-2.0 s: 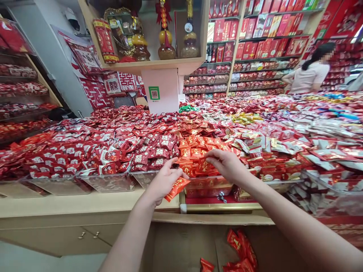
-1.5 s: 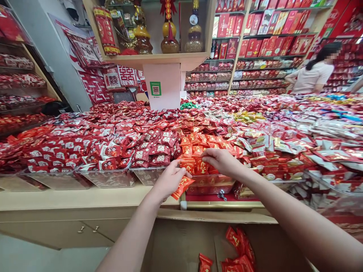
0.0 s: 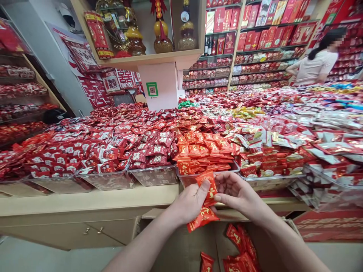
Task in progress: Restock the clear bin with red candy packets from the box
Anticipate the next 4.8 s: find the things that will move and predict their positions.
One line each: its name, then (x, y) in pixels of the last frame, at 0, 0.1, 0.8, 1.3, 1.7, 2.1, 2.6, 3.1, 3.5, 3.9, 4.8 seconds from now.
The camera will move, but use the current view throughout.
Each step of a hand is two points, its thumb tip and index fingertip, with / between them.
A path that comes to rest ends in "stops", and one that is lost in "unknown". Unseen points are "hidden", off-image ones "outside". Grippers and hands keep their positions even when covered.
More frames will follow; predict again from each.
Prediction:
red candy packet: (207, 187) (208, 188) (218, 202) (206, 158) (198, 161) (197, 166) (195, 167) (198, 166) (189, 163) (189, 163) hidden
red candy packet: (202, 219) (204, 221) (206, 236) (188, 197) (181, 192) (182, 193) (182, 192) (178, 188) (177, 187) (177, 187) (200, 187)
left hand: (211, 181)/(221, 192) (213, 185)/(218, 201) (229, 221)/(227, 217) (194, 178)/(195, 170) (185, 172)/(181, 157) (186, 173)/(181, 157) (187, 172)/(182, 157) (183, 169)/(178, 157) (185, 168)/(180, 160) (184, 167)/(178, 156) (198, 176)/(192, 159)
right hand: (215, 198)/(214, 182) (214, 202)/(213, 173) (226, 187)/(220, 184) (211, 156)/(216, 153) (206, 156)/(205, 156) (202, 161)/(200, 163) (199, 162)/(197, 164) (199, 160)/(198, 162) (188, 148)/(185, 150) (184, 150)/(182, 152) (204, 181)/(206, 183)

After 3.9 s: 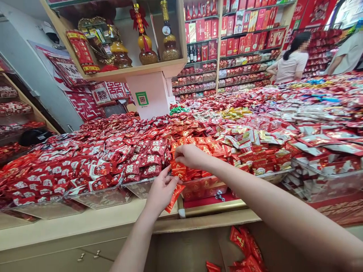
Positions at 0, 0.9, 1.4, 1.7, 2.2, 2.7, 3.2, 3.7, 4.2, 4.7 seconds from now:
red candy packet: (175, 197) (196, 195) (214, 161) (196, 170) (194, 172) (193, 173) (193, 172) (194, 174) (194, 174) hidden
left hand: (179, 176)/(173, 164) (193, 185)/(186, 167) (178, 177)/(171, 160) (181, 179)/(172, 160) (181, 179)/(175, 162) (180, 179)/(176, 164) (180, 179)/(178, 165) (180, 178)/(179, 165) (177, 176)/(178, 166) (193, 187)/(200, 182)
right hand: (178, 158)/(176, 161) (199, 189)/(202, 191) (213, 167)/(215, 163) (198, 171)/(199, 167) (198, 169)/(196, 165) (194, 168)/(197, 166) (196, 166)/(199, 167) (202, 250)/(212, 257) unknown

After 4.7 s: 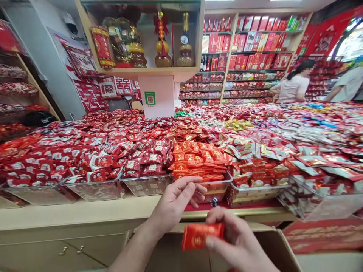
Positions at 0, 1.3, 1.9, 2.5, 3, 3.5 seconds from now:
red candy packet: hidden (220, 205) (228, 179) (200, 174) (196, 175) (194, 176)
left hand: (197, 190)/(203, 185) (215, 204)/(214, 187) (199, 177)/(196, 171) (189, 166)/(189, 169) (180, 159)/(182, 151) (188, 172)/(185, 156)

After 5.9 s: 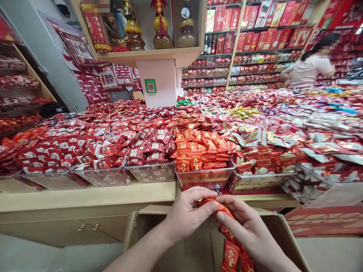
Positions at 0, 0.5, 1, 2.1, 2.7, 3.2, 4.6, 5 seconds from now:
red candy packet: (217, 208) (217, 208) (223, 210) (223, 227) (207, 158) stops
left hand: (217, 205)/(219, 197) (210, 191)/(212, 197) (222, 223)/(226, 200) (229, 254)/(227, 207) (192, 184)/(191, 165) (194, 186)/(191, 166) (206, 202)/(215, 196) (215, 203)/(217, 202)
right hand: (220, 210)/(215, 203) (227, 199)/(225, 200) (230, 197)/(229, 200) (227, 220)/(227, 227) (210, 152)/(205, 152) (210, 155)/(205, 152) (214, 267)/(215, 264) (220, 198)/(215, 195)

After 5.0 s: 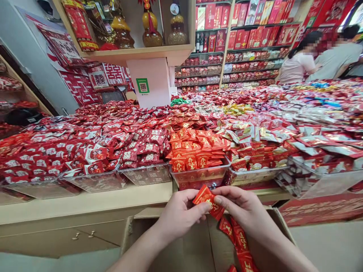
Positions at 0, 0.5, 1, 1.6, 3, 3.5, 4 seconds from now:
red candy packet: (208, 202) (208, 204) (210, 139) (198, 148) hidden hidden hidden
left hand: (212, 204)/(214, 203) (209, 197)/(206, 194) (189, 161)/(190, 146) (189, 155)/(191, 155) outside outside outside
right hand: (216, 198)/(211, 195) (214, 206)/(214, 208) (219, 135)/(213, 133) (199, 144)/(196, 146) outside (233, 234)/(224, 224) (214, 251)/(216, 238)

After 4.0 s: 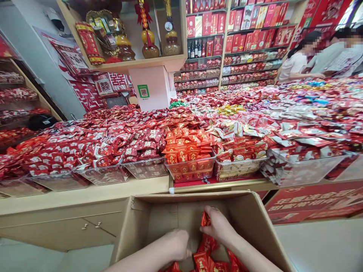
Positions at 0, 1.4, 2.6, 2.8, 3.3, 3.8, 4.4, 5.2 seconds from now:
red candy packet: hidden (186, 202) (183, 196) (180, 186) (169, 164) (153, 141) (178, 142) (192, 146)
red candy packet: hidden hidden (199, 203) (192, 195) (181, 172) (168, 146) (190, 147) (210, 141)
left hand: (194, 260)/(194, 249) (190, 194)/(190, 192) (197, 202)/(194, 191) (195, 190)/(191, 176) (181, 163)/(176, 155) (164, 142)/(159, 133) (183, 144)/(183, 135) (188, 149)/(195, 142)
right hand: (202, 232)/(205, 222) (223, 236)/(220, 235) (202, 199)/(204, 200) (194, 190)/(197, 189) (190, 162)/(190, 158) (194, 152)/(193, 152) (197, 148)/(199, 151) (213, 135)/(218, 138)

